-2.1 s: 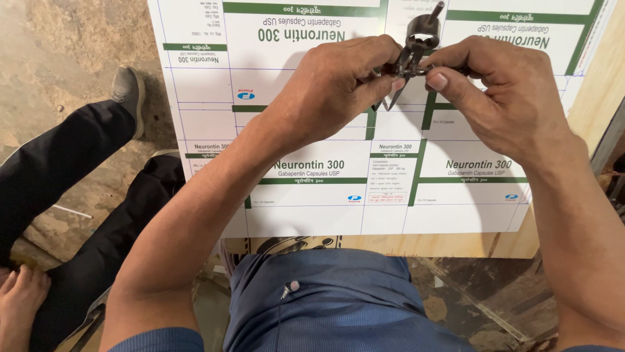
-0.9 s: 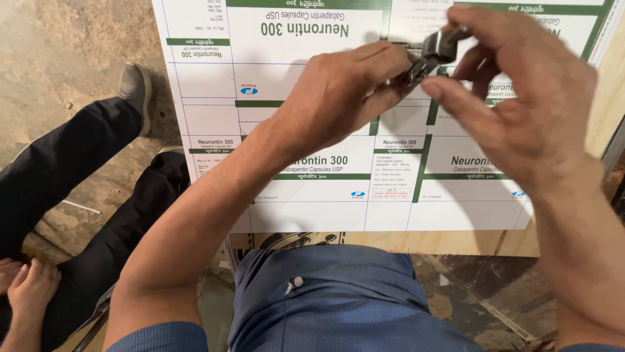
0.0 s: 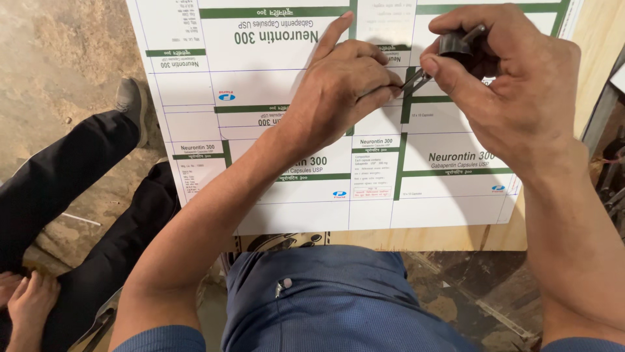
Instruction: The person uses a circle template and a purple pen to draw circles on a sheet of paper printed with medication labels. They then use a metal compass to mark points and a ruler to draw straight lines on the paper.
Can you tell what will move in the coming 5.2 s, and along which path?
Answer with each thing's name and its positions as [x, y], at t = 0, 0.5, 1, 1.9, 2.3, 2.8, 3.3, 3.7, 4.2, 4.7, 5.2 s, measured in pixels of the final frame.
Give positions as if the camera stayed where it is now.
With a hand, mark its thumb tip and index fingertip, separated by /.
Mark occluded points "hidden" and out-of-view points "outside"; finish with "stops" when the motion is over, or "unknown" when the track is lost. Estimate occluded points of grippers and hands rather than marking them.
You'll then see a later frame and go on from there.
metal compass divider: [437, 61] [445, 51] [441, 53] [154, 181] [147, 139] [139, 124] [182, 127] [195, 108] [197, 107] [204, 122] [464, 89]
left hand: [393, 94]/[394, 87] [395, 93]/[397, 86] [389, 85]/[386, 82] [290, 126]/[283, 123] [307, 105]/[302, 98] [308, 103]/[302, 97] [322, 105]/[317, 98] [327, 104]/[323, 96] [328, 104]/[323, 96] [324, 106]/[322, 96] [236, 64]/[199, 17]
right hand: [429, 57]/[445, 26] [437, 56]/[454, 33] [430, 67]/[452, 50] [313, 80]/[322, 57] [293, 72]/[301, 46] [302, 74]/[309, 54] [325, 80]/[335, 62] [327, 75]/[335, 52] [329, 76]/[336, 56] [328, 86]/[339, 65] [536, 62]/[533, 62]

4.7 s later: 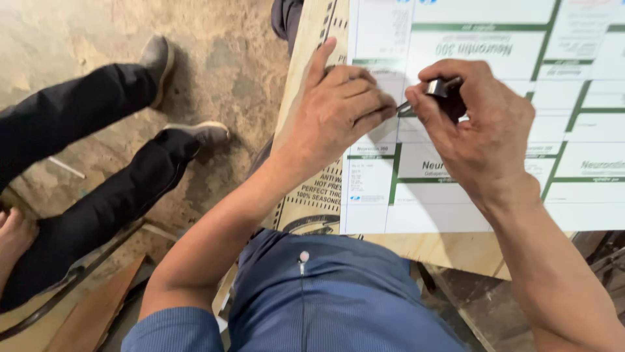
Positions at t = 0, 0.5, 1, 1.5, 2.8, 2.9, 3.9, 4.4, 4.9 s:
metal compass divider: [428, 95] [555, 117] [570, 151] [567, 122] [567, 122] [567, 122] [572, 142] [619, 146] [619, 146]
Neurontin label printed sheet: [508, 98] [508, 98] [508, 98] [508, 98] [474, 70] [446, 82] [477, 106] stops
steel ruler: hidden hidden hidden hidden [615, 142] [603, 168] [575, 194] [501, 176] [475, 80]
left hand: [387, 109]/[387, 98] [311, 49]/outside [339, 53]/outside [349, 29]/outside outside outside [504, 103]/[483, 82] [559, 187]/[540, 153] [527, 43]/outside
right hand: [412, 89]/[435, 71] [592, 106]/[582, 106] [445, 118]/[451, 97] [552, 242]/[561, 230] [557, 223]/[567, 217] [560, 228]/[572, 223] [570, 226]/[575, 227] [521, 242]/[518, 232] outside

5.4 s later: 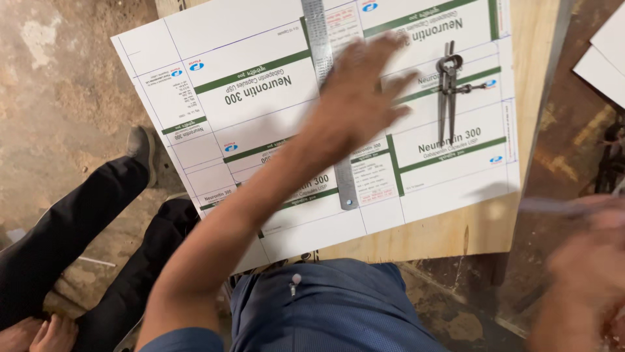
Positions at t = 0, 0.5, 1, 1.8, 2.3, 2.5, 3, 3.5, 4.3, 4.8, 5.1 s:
Neurontin label printed sheet: [322, 117] [322, 117] [322, 117] [335, 142] [340, 157] [331, 157] [329, 143] stops
steel ruler: [329, 98] [334, 96] [319, 124] [319, 124] [319, 124] [319, 124] [319, 124] [324, 92] stops
purple pen: [562, 218] [469, 256] [447, 191] [532, 145] [552, 144] [544, 156] [445, 176] [438, 182] [438, 189] stops
left hand: [406, 114]/[413, 78] [339, 190]/[358, 186] [284, 154]/[281, 136] [220, 181]/[231, 175] [222, 206]/[218, 188] [205, 194]/[203, 176] [319, 191]/[281, 133] [349, 181]/[364, 93] [351, 178]/[361, 91] [349, 174]/[366, 93] [349, 173]/[367, 93]

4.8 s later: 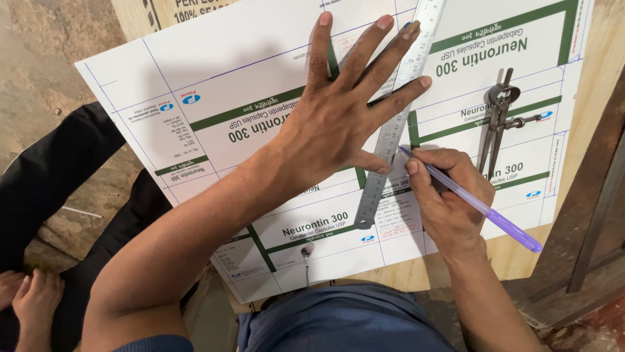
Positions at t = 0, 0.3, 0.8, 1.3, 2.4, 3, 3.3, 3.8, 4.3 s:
steel ruler: [398, 103] [400, 105] [402, 108] [400, 109] [396, 108] [398, 116] [397, 122] [355, 183] [321, 203]
purple pen: [471, 198] [472, 199] [473, 200] [492, 185] [484, 185] [493, 178] [497, 165] [519, 240] [509, 199]
left hand: [380, 180]/[425, 86] [380, 178]/[427, 87] [373, 183]/[426, 88] [376, 184]/[427, 88] [376, 179]/[429, 82] [380, 184]/[427, 91] [378, 186]/[430, 90] [360, 186]/[357, 79] [342, 202]/[344, 104]
right hand: [411, 163]/[421, 154] [412, 163]/[421, 154] [411, 163]/[421, 155] [423, 151]/[431, 144] [418, 155]/[422, 146] [423, 151]/[428, 143] [428, 136]/[433, 126] [467, 206]/[469, 197] [452, 170]/[453, 156]

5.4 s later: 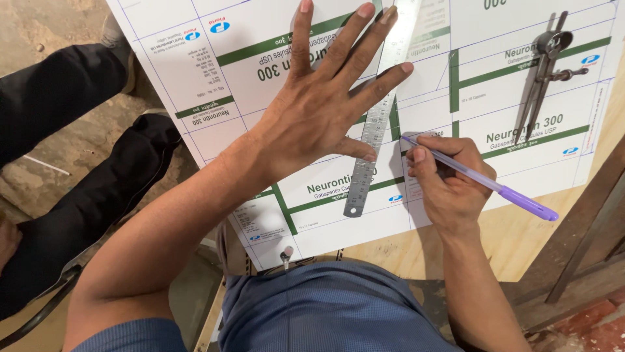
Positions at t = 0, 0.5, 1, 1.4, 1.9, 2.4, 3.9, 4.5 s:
steel ruler: [383, 93] [387, 94] [389, 91] [392, 94] [389, 94] [369, 115] [397, 62] [398, 72]
purple pen: [479, 178] [482, 179] [483, 182] [464, 183] [457, 182] [419, 179] [469, 127] [476, 125]
left hand: [367, 169]/[408, 68] [368, 167]/[411, 66] [371, 164]/[414, 64] [371, 169]/[421, 69] [369, 168]/[417, 73] [360, 175]/[393, 89] [376, 145]/[422, 47] [379, 148]/[426, 51]
right hand: [419, 149]/[426, 142] [421, 148]/[428, 142] [422, 148]/[429, 142] [406, 151]/[412, 143] [401, 155]/[407, 148] [380, 160]/[382, 153] [412, 104]/[418, 93] [419, 101]/[425, 91]

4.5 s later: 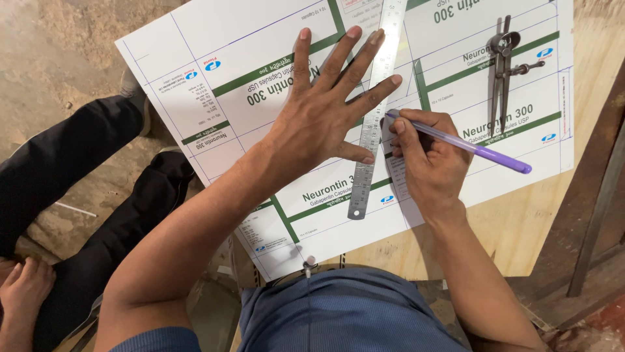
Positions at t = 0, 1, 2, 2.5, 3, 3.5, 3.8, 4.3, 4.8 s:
Neurontin label printed sheet: [361, 108] [438, 105] [412, 95] stops
steel ruler: [377, 100] [333, 97] [277, 105] [276, 99] [279, 100] stops
purple pen: [459, 143] [549, 236] [374, 125] [367, 125] [367, 126] [371, 125] [359, 93] [353, 90] [365, 105]
left hand: [368, 172]/[400, 79] [370, 169]/[362, 81] [311, 146]/[267, 71] [305, 137]/[264, 60] [309, 142]/[268, 62] stops
right hand: [401, 125]/[406, 115] [507, 198]/[504, 197] [322, 122]/[328, 113] [316, 120]/[321, 111] [314, 121]/[320, 114] [317, 120]/[324, 112] [310, 97]/[313, 88] [302, 100]/[306, 91] [311, 117]/[318, 111]

